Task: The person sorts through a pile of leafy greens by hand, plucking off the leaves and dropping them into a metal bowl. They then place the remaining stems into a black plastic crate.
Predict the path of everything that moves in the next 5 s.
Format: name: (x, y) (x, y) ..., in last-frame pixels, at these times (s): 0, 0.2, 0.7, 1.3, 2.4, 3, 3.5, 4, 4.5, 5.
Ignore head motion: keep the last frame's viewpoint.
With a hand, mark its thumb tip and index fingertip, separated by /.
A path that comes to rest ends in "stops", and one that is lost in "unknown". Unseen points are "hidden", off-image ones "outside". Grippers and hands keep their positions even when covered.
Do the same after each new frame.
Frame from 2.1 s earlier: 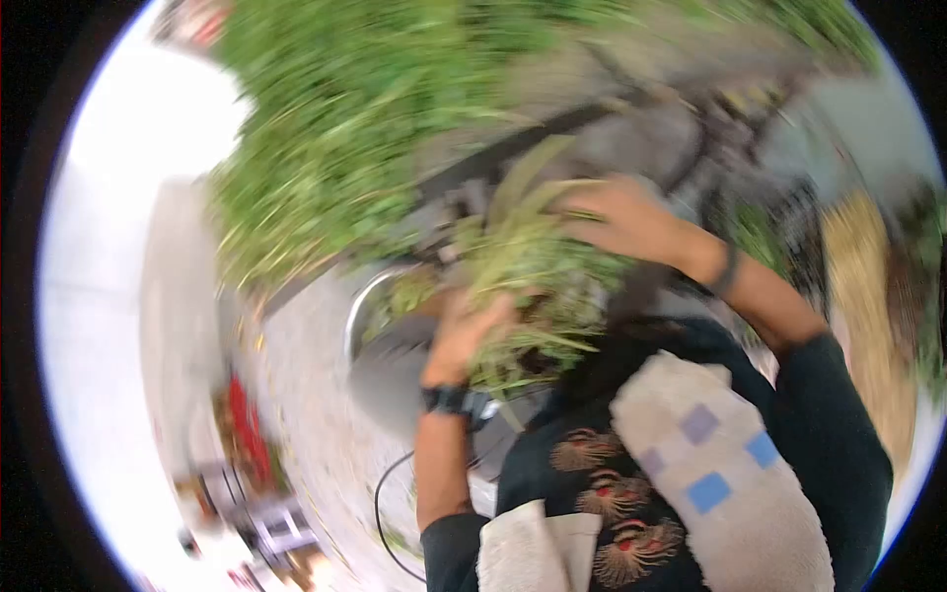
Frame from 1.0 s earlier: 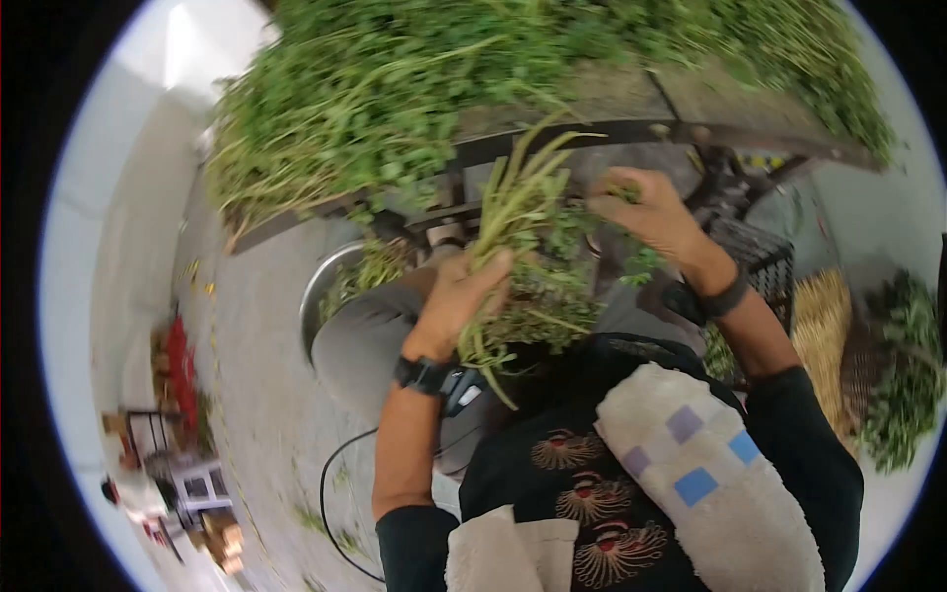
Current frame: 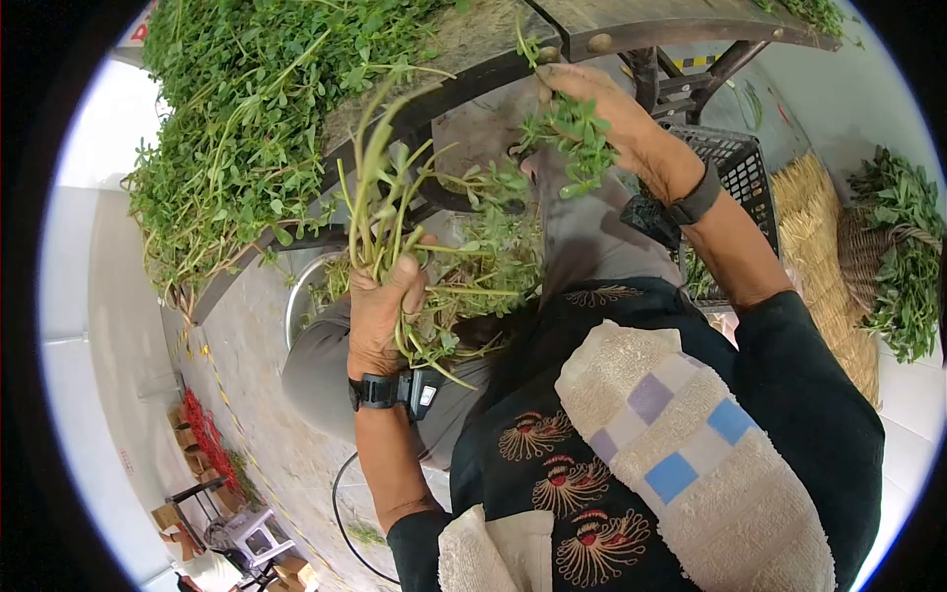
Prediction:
bunch of long green stems: (385, 252) (387, 244) (397, 246) (395, 272) (365, 249) (373, 244) (370, 242) (372, 242) (360, 242) (356, 244)
handful of leafy green tips: (574, 136) (568, 175) (561, 183) (553, 192) (537, 227) (521, 244) (541, 199) (535, 238) (574, 214) (532, 288)
left hand: (411, 254)/(420, 237) (426, 263)/(424, 244) (419, 259)/(423, 236) (413, 272)/(421, 262) (393, 245)/(406, 240) (404, 239)/(413, 235) (399, 237)/(408, 238) (406, 240)/(410, 228) (388, 233)/(402, 229) (378, 229)/(393, 234)
right hand: (547, 86)/(538, 105) (527, 121)/(519, 137) (487, 202)/(473, 188) (524, 125)/(518, 140) (478, 195)/(483, 184) (451, 235)/(453, 219) (492, 158)/(492, 150) (481, 220)/(473, 203) (516, 181)/(507, 174) (478, 269)/(480, 256)

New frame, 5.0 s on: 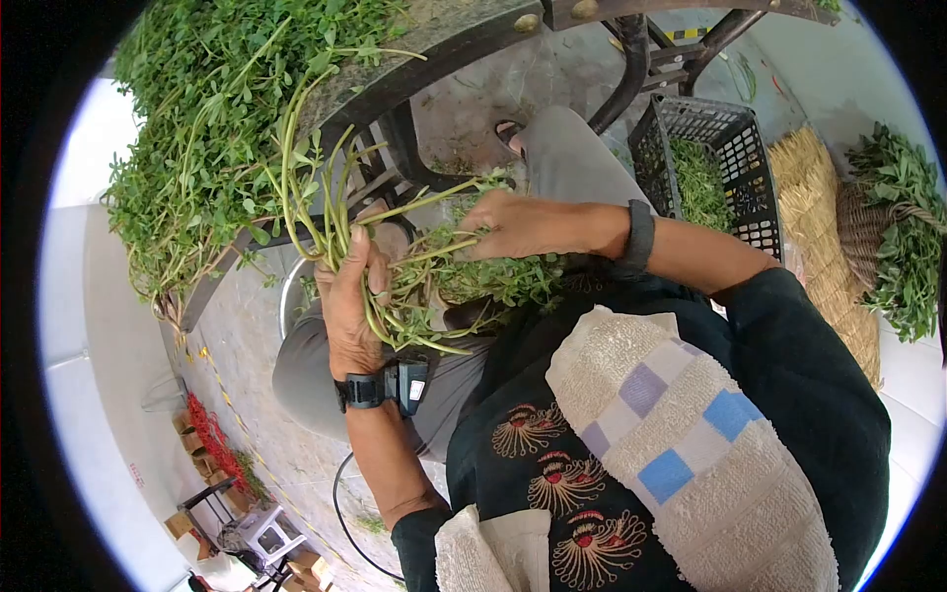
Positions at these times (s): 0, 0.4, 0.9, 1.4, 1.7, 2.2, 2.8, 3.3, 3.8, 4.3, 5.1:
bunch of long green stems: (337, 244) (331, 244) (330, 242) (335, 240) (341, 240) (354, 234) (335, 240) (358, 235) (360, 240) (360, 245) (373, 241)
handful of leafy green tips: (527, 275) (522, 225) (652, 226) (551, 226) (550, 238) (545, 235) (551, 204) (543, 210) (526, 237) (506, 277) (490, 261)
left hand: (359, 226)/(376, 230) (354, 229)/(366, 242) (352, 229)/(363, 246) (361, 231)/(367, 250) (367, 228)/(382, 233) (383, 229)/(391, 236) (365, 231)/(373, 245) (388, 229)/(396, 236) (388, 230)/(390, 234) (392, 231)/(393, 237) (398, 236)/(399, 238)
right hand: (468, 260)/(470, 244) (489, 191)/(491, 196) (579, 198)/(583, 214) (484, 216)/(480, 201) (499, 221)/(501, 211) (504, 191)/(519, 193) (491, 167)/(487, 180) (504, 188)/(512, 181) (462, 182)/(485, 206) (445, 254)/(465, 248) (418, 244)/(422, 219)

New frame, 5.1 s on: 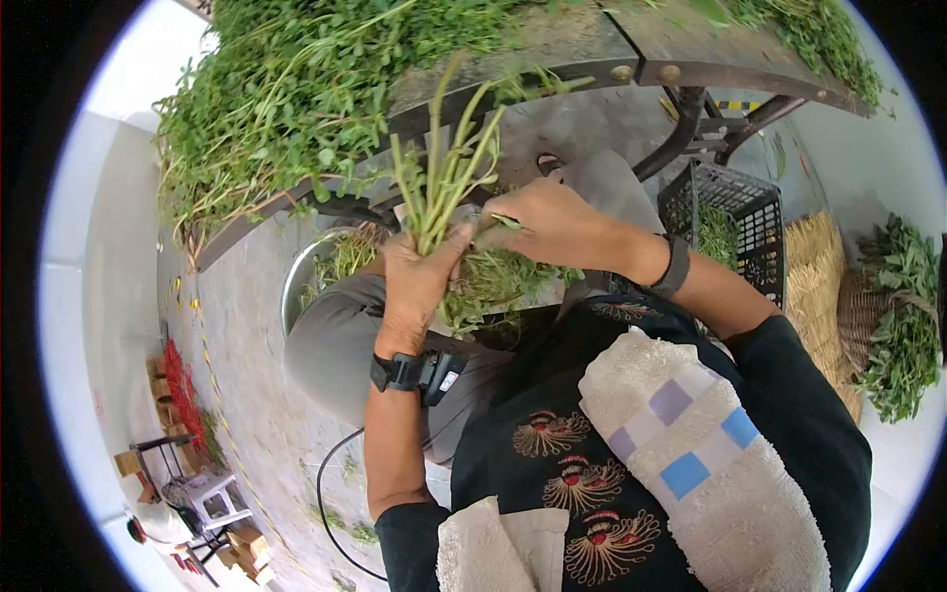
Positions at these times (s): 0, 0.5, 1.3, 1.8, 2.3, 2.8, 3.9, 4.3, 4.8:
bunch of long green stems: (432, 229) (380, 223) (183, 357) (185, 365) (192, 364) (164, 395) (332, 284) stops
handful of leafy green tips: (547, 272) (601, 244) (530, 236) (375, 295) (354, 306) (371, 295) (666, 170) (713, 301) (713, 301)
left hand: (467, 229)/(466, 231) (403, 218)/(402, 234) (131, 356)/(138, 360) (122, 370)/(131, 377) (122, 390)/(129, 391) (111, 426)/(120, 430) (301, 290)/(301, 285) (282, 256)/(277, 250) (279, 241)/(275, 235)
right hand: (488, 240)/(492, 220) (582, 192)/(580, 200) (545, 164)/(540, 176) (307, 287)/(320, 279) (288, 318)/(299, 297) (339, 249)/(360, 263) (678, 119)/(679, 130) (726, 180)/(736, 165) (675, 147)/(673, 134)

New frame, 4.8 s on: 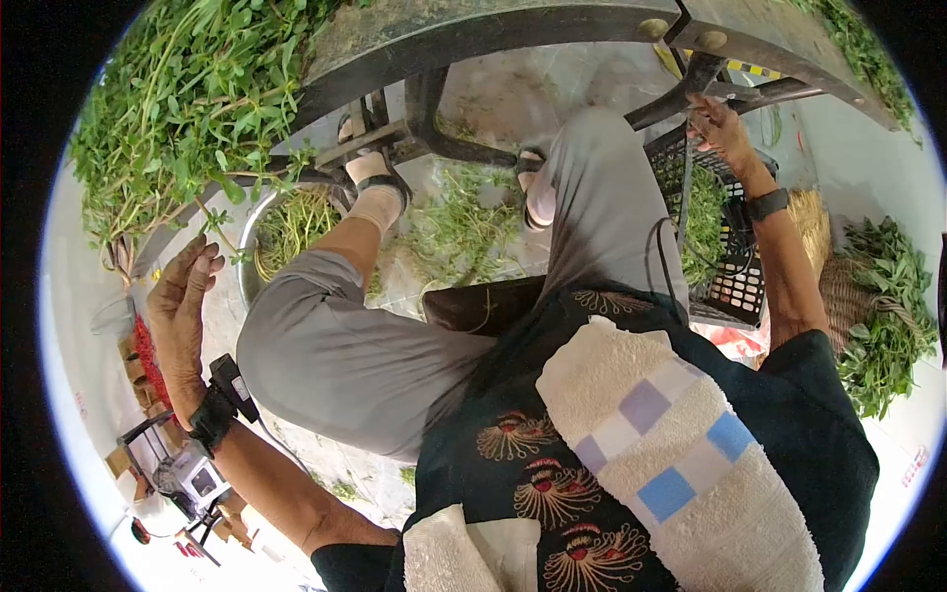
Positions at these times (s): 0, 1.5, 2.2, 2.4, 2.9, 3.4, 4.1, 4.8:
single leafy sprig: hidden outside (231, 44) (342, 129) (386, 176) (376, 89) (352, 219) hidden
left hand: (200, 257)/(200, 242) (135, 244)/(147, 231) (317, 144)/(345, 129) (305, 139)/(355, 136) (380, 160)/(418, 187) (360, 211)/(356, 132) (311, 225)/(310, 236) (135, 339)/(123, 356)
right hand: (690, 115)/(688, 97) (660, 61)/(638, 63) (360, 7)/outside (418, 141)/(437, 122) (485, 213)/(401, 225) (454, 156)/(408, 133) (404, 192)/(427, 174) (489, 192)/(482, 213)

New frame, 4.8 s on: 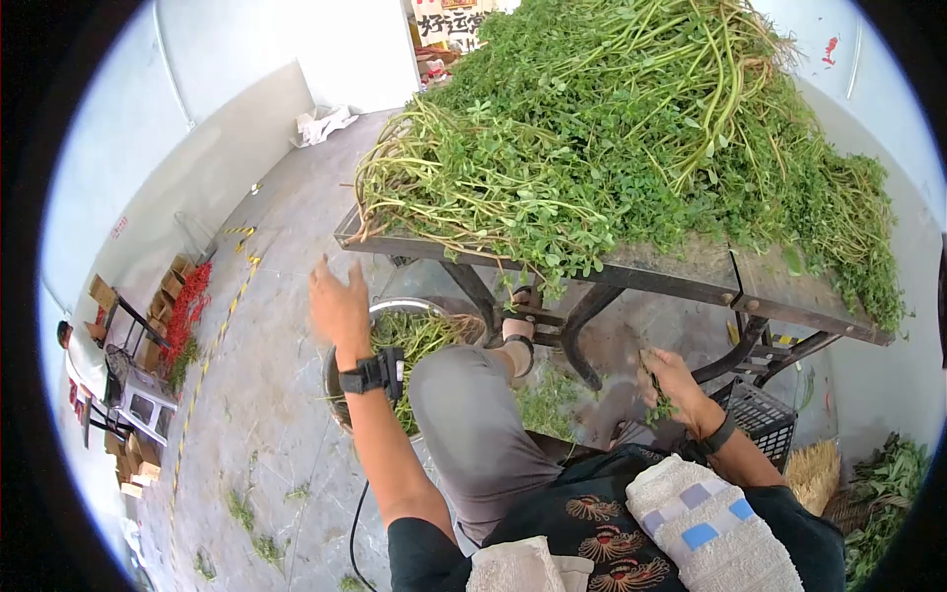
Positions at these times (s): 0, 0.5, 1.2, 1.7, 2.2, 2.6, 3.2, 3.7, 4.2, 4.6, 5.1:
handful of leafy green tips: hidden hidden hidden hidden hidden hidden hidden (501, 220) (498, 257) (494, 257) (461, 278)
left hand: (352, 267)/(319, 261) (465, 137)/(435, 130) (549, 191)/(554, 171) (537, 222)/(537, 202) (367, 222)/(376, 219) (394, 210)/(410, 213) (415, 214)/(430, 220) (392, 217)/(399, 213) (390, 206)/(405, 198) (400, 212)/(415, 208) (399, 213)/(413, 216)
right hand: (644, 351)/(633, 363) (653, 360)/(643, 370) (657, 297)/(644, 297) (486, 150)/(493, 133) (456, 185)/(458, 181) (429, 240)/(437, 237) (430, 249)/(447, 264) (466, 152)/(462, 164) (447, 214)/(448, 212) (424, 214)/(436, 213) (431, 226)/(440, 231)

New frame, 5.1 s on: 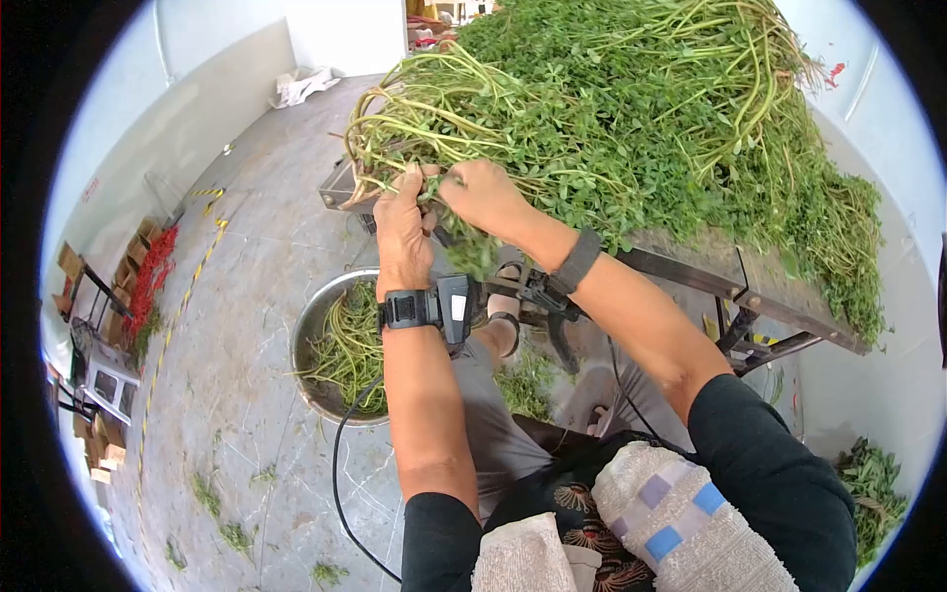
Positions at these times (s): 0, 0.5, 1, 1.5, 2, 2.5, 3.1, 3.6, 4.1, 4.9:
bunch of branching leafy stalks: (422, 181) (415, 199) (436, 175) (436, 175) (436, 209) (440, 198) (437, 198) (440, 200) (439, 202) (437, 192)
handful of leafy green tips: (473, 247) (570, 235) (569, 243) (559, 277) (633, 250) (569, 260) (548, 281) (553, 274) (554, 283) (520, 287)
left hand: (411, 165)/(426, 172) (383, 186)/(398, 191) (418, 151)/(423, 150) (418, 135)/(425, 141) (387, 156)/(412, 159) (409, 160)/(437, 170) (404, 161)/(433, 165) (411, 160)/(433, 168) (410, 160)/(429, 172) (419, 162)/(442, 172)
right hand: (446, 185)/(452, 192) (538, 142)/(536, 167) (498, 184)/(504, 181) (502, 212)/(506, 204) (616, 153)/(613, 193) (505, 184)/(502, 190) (493, 222)/(487, 228) (518, 210)/(501, 206) (520, 221)/(499, 219) (490, 217)/(497, 215)

